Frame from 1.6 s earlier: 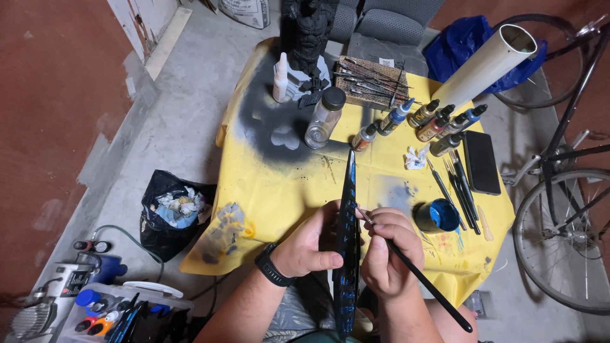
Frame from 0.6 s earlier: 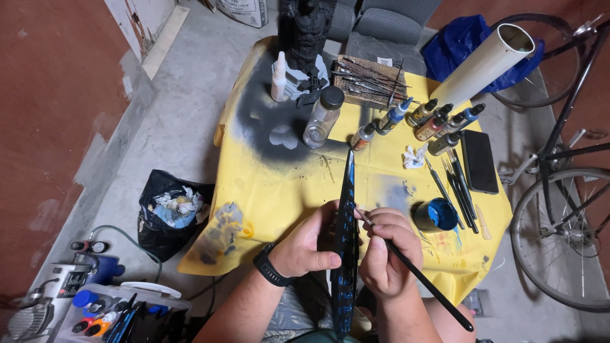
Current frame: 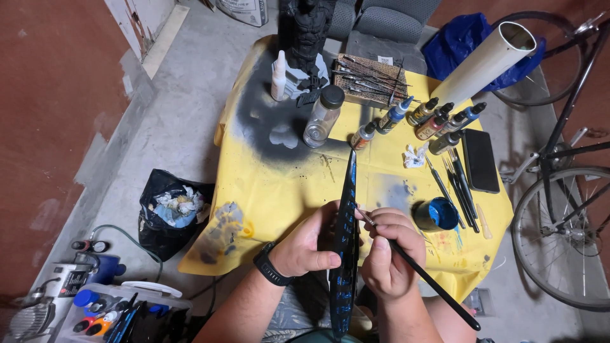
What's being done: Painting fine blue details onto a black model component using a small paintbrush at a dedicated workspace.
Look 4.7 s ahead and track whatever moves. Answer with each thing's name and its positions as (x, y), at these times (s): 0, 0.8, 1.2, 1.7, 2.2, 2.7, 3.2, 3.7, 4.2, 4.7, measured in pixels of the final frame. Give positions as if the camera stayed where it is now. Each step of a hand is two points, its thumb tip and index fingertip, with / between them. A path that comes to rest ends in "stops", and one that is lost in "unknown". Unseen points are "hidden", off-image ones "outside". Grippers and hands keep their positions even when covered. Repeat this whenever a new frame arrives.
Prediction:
long black paintbrush: (417, 267) (420, 265) (425, 259) (430, 253) (431, 250) (432, 251) (434, 247) (436, 247) (436, 247) (422, 252)
right hand: (381, 239)/(381, 230) (382, 237)/(381, 230) (387, 235)/(384, 229) (390, 233)/(386, 228) (392, 232)/(388, 227) (393, 233)/(388, 228) (396, 232)/(391, 227) (397, 231)/(393, 227) (397, 231)/(393, 227) (387, 228)/(385, 223)

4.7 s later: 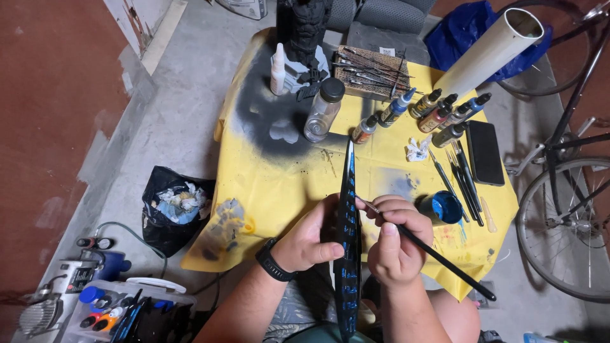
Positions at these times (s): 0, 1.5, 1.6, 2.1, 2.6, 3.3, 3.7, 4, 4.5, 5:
long black paintbrush: (425, 248) (410, 252) (411, 252) (413, 252) (413, 252) (416, 254) (422, 248) (421, 231) (420, 226) (422, 235)
left hand: (344, 247)/(360, 203) (349, 244)/(359, 193) (348, 244)/(359, 193) (349, 245)/(359, 194) (348, 244)/(359, 193) (348, 245)/(360, 193) (344, 242)/(359, 193) (332, 236)/(357, 197) (326, 224)/(356, 191) (329, 239)/(357, 200)
right hand: (389, 224)/(388, 219) (378, 222)/(376, 214) (377, 221)/(376, 214) (379, 222)/(377, 216) (379, 221)/(378, 214) (383, 223)/(381, 217) (386, 220)/(383, 215) (387, 211)/(383, 207) (390, 207)/(385, 202) (387, 212)/(383, 208)

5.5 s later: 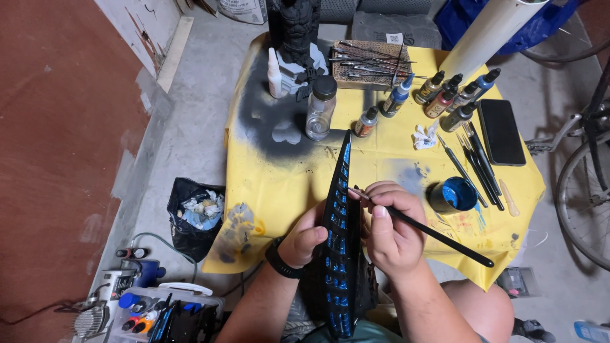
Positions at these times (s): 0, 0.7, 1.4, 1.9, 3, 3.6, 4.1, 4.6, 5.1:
black model component with blue details: (341, 237) (342, 238) (349, 227) (353, 225) (344, 224) (345, 225) stops
long black paintbrush: (419, 226) (429, 229) (497, 202) (491, 199) (422, 224) (423, 235) (427, 233) (428, 230) (425, 234)
left hand: (330, 234)/(357, 195) (334, 239)/(364, 197) (331, 214)/(351, 184) (334, 211)/(357, 182) (332, 219)/(353, 198) (335, 225)/(347, 191) (337, 227)/(350, 194) (340, 232)/(353, 194) (340, 232)/(352, 190)
right hand: (382, 205)/(378, 203) (391, 208)/(387, 205) (477, 197)/(480, 193) (471, 194)/(472, 190) (391, 210)/(388, 205) (384, 217)/(381, 213) (389, 215)/(385, 211) (389, 210)/(386, 206) (385, 212)/(383, 209)

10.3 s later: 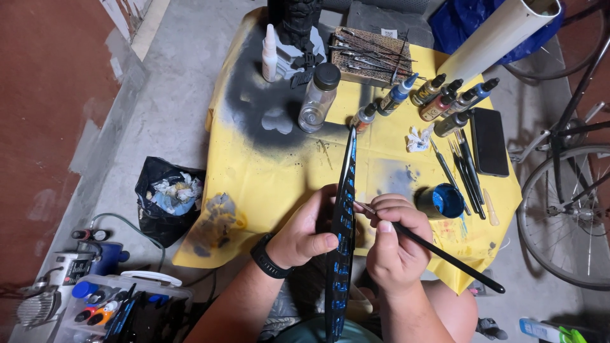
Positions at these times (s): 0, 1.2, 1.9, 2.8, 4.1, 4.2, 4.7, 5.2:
long black paintbrush: (428, 246) (430, 267) (430, 266) (432, 264) (431, 263) (432, 261) (423, 245) (402, 258)
left hand: (337, 239)/(353, 195) (333, 245)/(359, 214) (332, 245)/(358, 214) (332, 246)/(360, 209) (332, 244)/(362, 210) (333, 244)/(359, 211) (333, 233)/(353, 200) (336, 229)/(352, 198)
right hand: (387, 221)/(383, 218) (384, 236)/(380, 231) (385, 236)/(381, 231) (386, 236)/(381, 232) (387, 235)/(383, 232) (390, 235)/(385, 230) (384, 219)/(381, 217) (368, 224)/(367, 217)

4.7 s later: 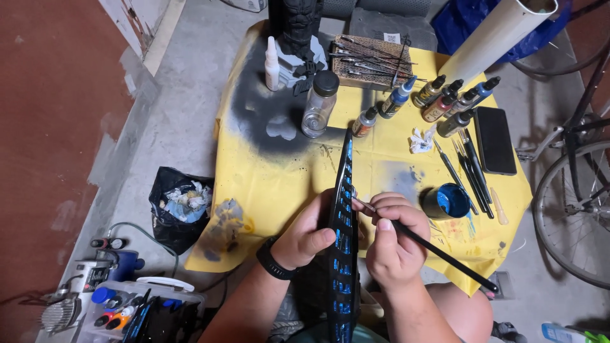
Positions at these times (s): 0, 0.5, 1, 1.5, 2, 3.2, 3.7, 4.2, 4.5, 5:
long black paintbrush: (424, 243) (403, 256) (396, 257) (395, 259) (396, 259) (396, 272) stops
right hand: (385, 219)/(383, 216) (368, 224)/(368, 217) (363, 224)/(366, 217) (362, 224)/(365, 217) (361, 224)/(365, 217) (360, 238)/(361, 228) stops

